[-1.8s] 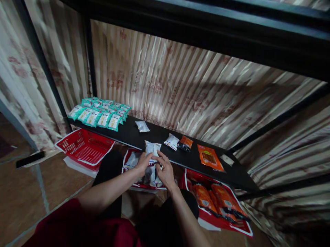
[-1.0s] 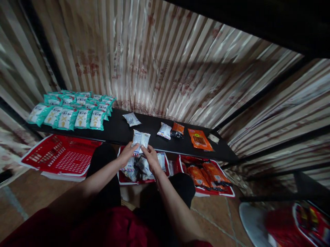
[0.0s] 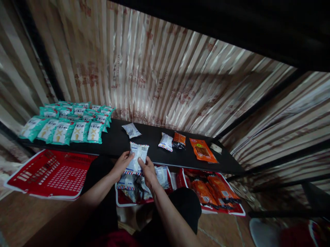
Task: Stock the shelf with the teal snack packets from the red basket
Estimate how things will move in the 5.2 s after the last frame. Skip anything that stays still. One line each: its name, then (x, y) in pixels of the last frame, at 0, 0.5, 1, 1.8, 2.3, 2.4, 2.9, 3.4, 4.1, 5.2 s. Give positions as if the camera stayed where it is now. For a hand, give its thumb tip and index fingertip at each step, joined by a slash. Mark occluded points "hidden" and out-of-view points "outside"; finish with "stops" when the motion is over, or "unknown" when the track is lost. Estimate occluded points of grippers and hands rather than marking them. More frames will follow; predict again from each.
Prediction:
white snack packet with striped edges: (137, 157) (134, 148) (134, 151) (137, 156) (141, 155) (141, 155) (138, 154) (133, 145) (125, 135) (132, 119)
left hand: (135, 152)/(133, 153) (131, 141)/(131, 147) (131, 146)/(131, 150) (131, 147)/(129, 148) (134, 151)/(136, 151) (135, 153)/(138, 151) (140, 167)/(137, 149) (130, 151)/(133, 142) (125, 135)/(126, 136) (127, 123)/(128, 120)
right hand: (139, 158)/(139, 156) (139, 149)/(137, 149) (140, 155)/(137, 154) (140, 153)/(139, 155) (143, 153)/(142, 155) (143, 153)/(142, 155) (145, 148)/(141, 153) (138, 148)/(141, 145) (128, 142)/(128, 139) (132, 123)/(131, 124)

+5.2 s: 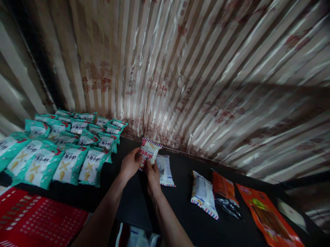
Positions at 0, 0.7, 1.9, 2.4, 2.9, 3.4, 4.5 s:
white snack packet with striped edges: (148, 152) (135, 140) (131, 136) (130, 136) (128, 138) stops
white snack packet with striped edges: (164, 170) (164, 170) (164, 170) (164, 170) (164, 170) (159, 168) (159, 197)
left hand: (140, 156)/(142, 150) (131, 149)/(131, 142) (128, 149)/(129, 142) (128, 149)/(128, 142) (132, 150)/(133, 143) (156, 162)/(155, 155) (162, 192)/(156, 185)
right hand: (149, 159)/(146, 157) (137, 145)/(137, 143) (135, 140)/(136, 139) (133, 141)/(136, 138) (139, 144)/(140, 139) (166, 158)/(166, 152) (175, 199)/(173, 188)

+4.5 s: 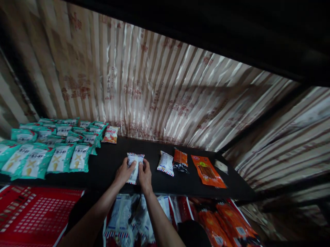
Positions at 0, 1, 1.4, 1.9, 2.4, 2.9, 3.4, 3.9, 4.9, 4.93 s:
white snack packet with striped edges: (134, 168) (127, 187) (129, 185) (128, 184) (126, 185) (123, 186) (117, 187) (114, 190) (112, 183) (112, 182)
left hand: (133, 162)/(130, 160) (120, 182)/(120, 183) (119, 178)/(123, 181) (119, 178)/(119, 179) (116, 179)/(122, 182) (119, 182)/(123, 182) (119, 192)/(118, 185) (114, 191)/(116, 186) (108, 190)/(108, 182) (108, 189)/(108, 181)
right hand: (141, 163)/(142, 160) (134, 185)/(130, 189) (135, 186)/(132, 184) (131, 189)/(133, 183) (131, 189)/(132, 181) (128, 194)/(127, 181) (124, 196)/(124, 184) (123, 197)/(118, 195) (116, 190)/(115, 189) (115, 189)/(115, 188)

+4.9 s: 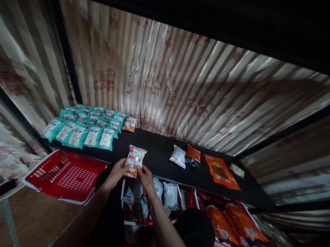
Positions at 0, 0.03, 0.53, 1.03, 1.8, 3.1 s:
white snack packet with striped edges: (135, 161) (134, 160) (133, 151) (132, 146) (133, 134) (129, 126)
left hand: (133, 165)/(131, 160) (132, 164)/(130, 159) (130, 153)/(128, 151) (127, 148)/(127, 146) (128, 136)/(128, 137) (128, 134)/(128, 130)
right hand: (138, 166)/(136, 166) (137, 165)/(136, 166) (134, 155)/(134, 158) (133, 149)/(133, 151) (134, 139)/(133, 141) (130, 131)/(131, 133)

